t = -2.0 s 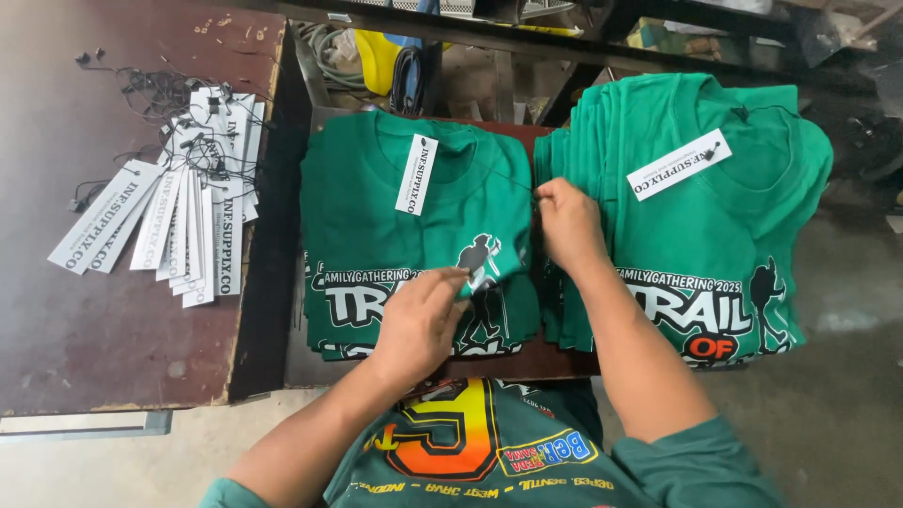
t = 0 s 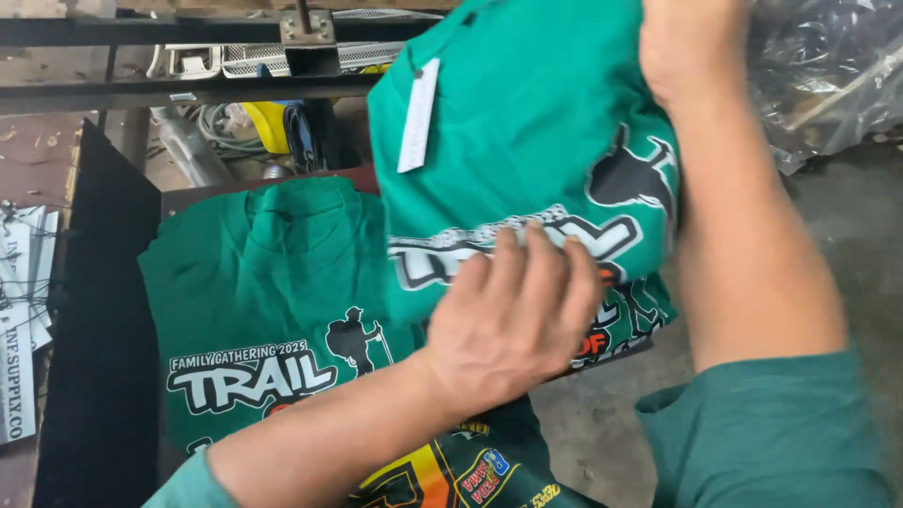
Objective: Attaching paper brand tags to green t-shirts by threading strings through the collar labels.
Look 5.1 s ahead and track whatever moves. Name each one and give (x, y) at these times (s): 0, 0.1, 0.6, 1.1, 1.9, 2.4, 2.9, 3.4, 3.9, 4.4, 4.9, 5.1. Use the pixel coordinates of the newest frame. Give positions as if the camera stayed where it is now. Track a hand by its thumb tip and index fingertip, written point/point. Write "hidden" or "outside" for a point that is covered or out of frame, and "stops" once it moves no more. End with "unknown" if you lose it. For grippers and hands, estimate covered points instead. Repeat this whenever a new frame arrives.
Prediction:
green printed t-shirt with brand tag: (529, 162) (569, 169) (556, 206) (559, 212) (548, 228) (511, 218) stops
white paper brand tag with black string: outside outside outside outside outside outside outside outside outside outside outside (153, 284)
left hand: (591, 277)/(572, 244) (631, 285)/(626, 251) (606, 312)/(607, 278) (580, 316)/(574, 327) (531, 161)/(493, 104) (392, 258)/(355, 203) outside outside outside outside (15, 219)/(22, 206) (172, 247)/(166, 232)

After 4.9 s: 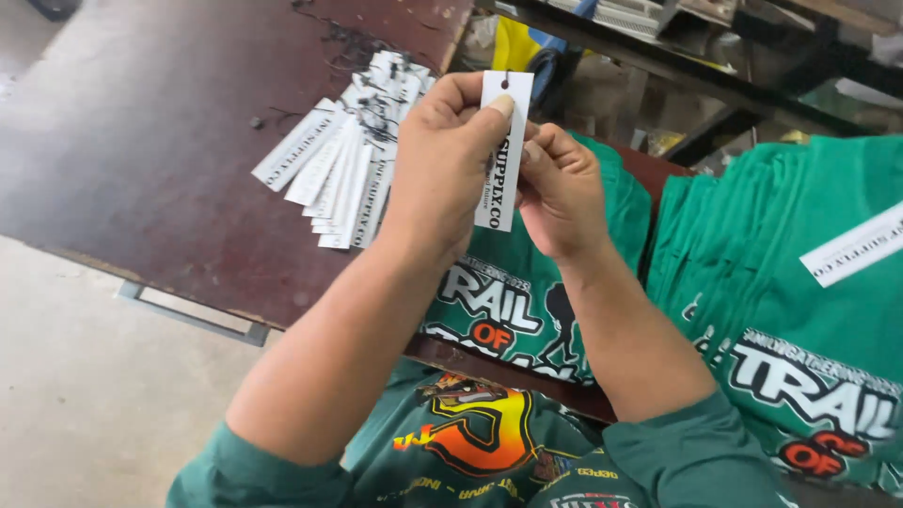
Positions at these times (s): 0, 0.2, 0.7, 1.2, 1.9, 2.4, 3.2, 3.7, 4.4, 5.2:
white paper brand tag with black string: (502, 150) (520, 198) (510, 218) (542, 239) (521, 238) (519, 238) (488, 199) (462, 202) (464, 196) (481, 191)
left hand: (499, 102)/(502, 92) (517, 167)/(513, 151) (510, 196)/(508, 173) (538, 244)/(554, 239) (517, 192)/(521, 171) (531, 192)/(535, 160) (582, 179)/(585, 157) (543, 160)/(531, 158) (541, 155)/(532, 153) (568, 167)/(562, 164)
right hand: (527, 149)/(515, 149) (560, 192)/(548, 185) (571, 226)/(562, 217) (565, 215)/(552, 201) (551, 191)/(541, 172) (555, 165)/(552, 175) (598, 154)/(600, 160) (588, 176)/(601, 155) (574, 173)/(579, 173) (585, 162)/(589, 171)

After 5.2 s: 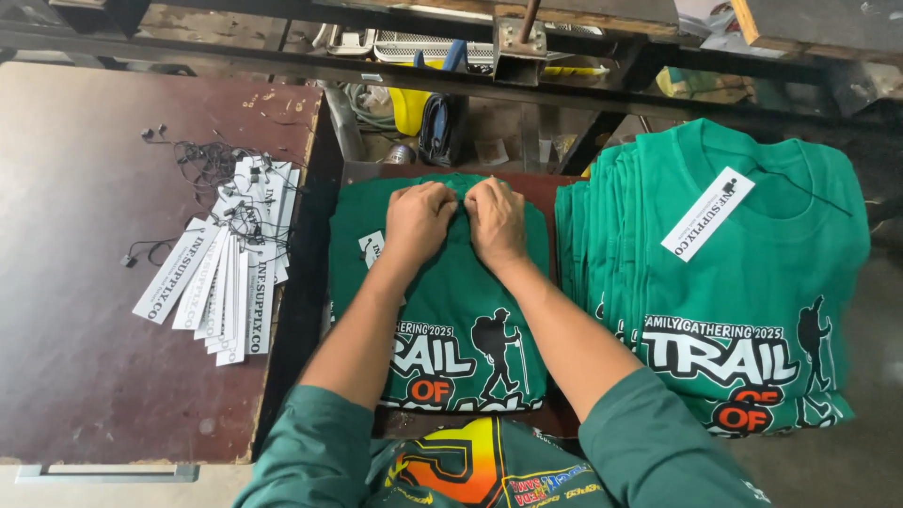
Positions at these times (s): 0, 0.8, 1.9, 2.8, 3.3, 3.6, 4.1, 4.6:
right hand: (464, 198)/(471, 205) (468, 218)/(471, 206) (467, 207)/(472, 207) stops

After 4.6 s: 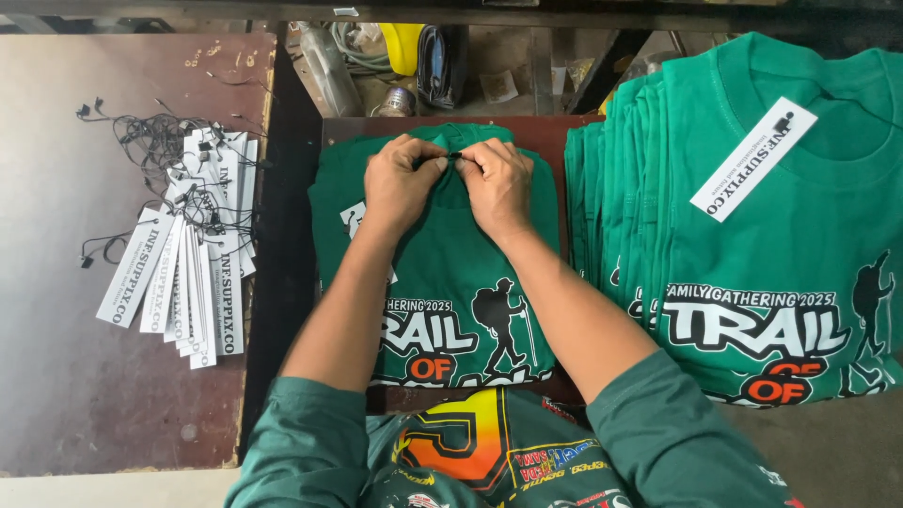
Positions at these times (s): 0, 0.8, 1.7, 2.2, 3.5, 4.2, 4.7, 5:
left hand: (442, 164)/(441, 158) (430, 153)/(432, 155) (432, 145)/(435, 138) (421, 157)/(420, 158) (438, 160)/(440, 157) stops

